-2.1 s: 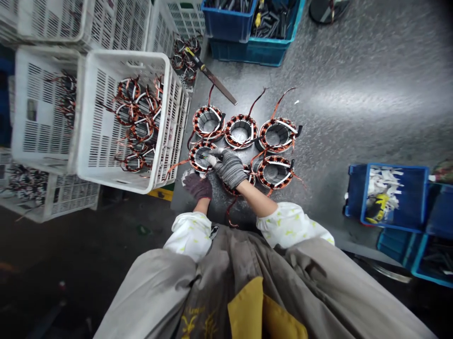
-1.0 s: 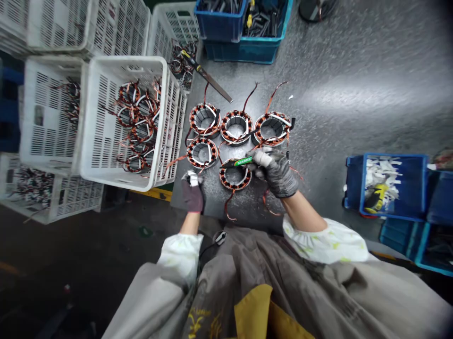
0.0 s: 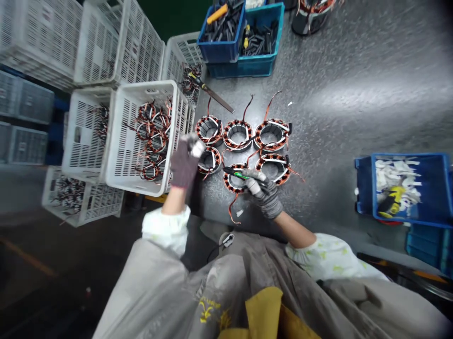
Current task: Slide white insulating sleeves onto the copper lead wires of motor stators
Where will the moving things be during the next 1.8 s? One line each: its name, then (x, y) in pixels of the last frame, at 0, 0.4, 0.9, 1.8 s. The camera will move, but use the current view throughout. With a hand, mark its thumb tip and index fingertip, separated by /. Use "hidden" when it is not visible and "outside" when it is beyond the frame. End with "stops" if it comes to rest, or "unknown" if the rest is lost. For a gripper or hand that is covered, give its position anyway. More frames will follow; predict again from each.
left hand: (204, 142)/(199, 140) (205, 123)/(201, 114) unknown

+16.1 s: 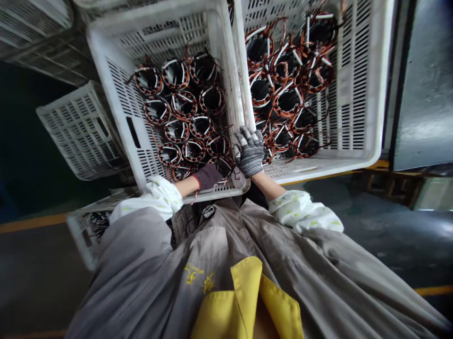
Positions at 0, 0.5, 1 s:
right hand: (236, 147)/(234, 134) (226, 147)/(225, 134) (383, 111)/(374, 102)

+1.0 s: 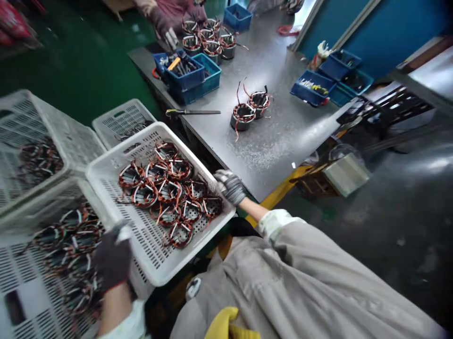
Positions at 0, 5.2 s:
left hand: (144, 211)/(143, 205) outside

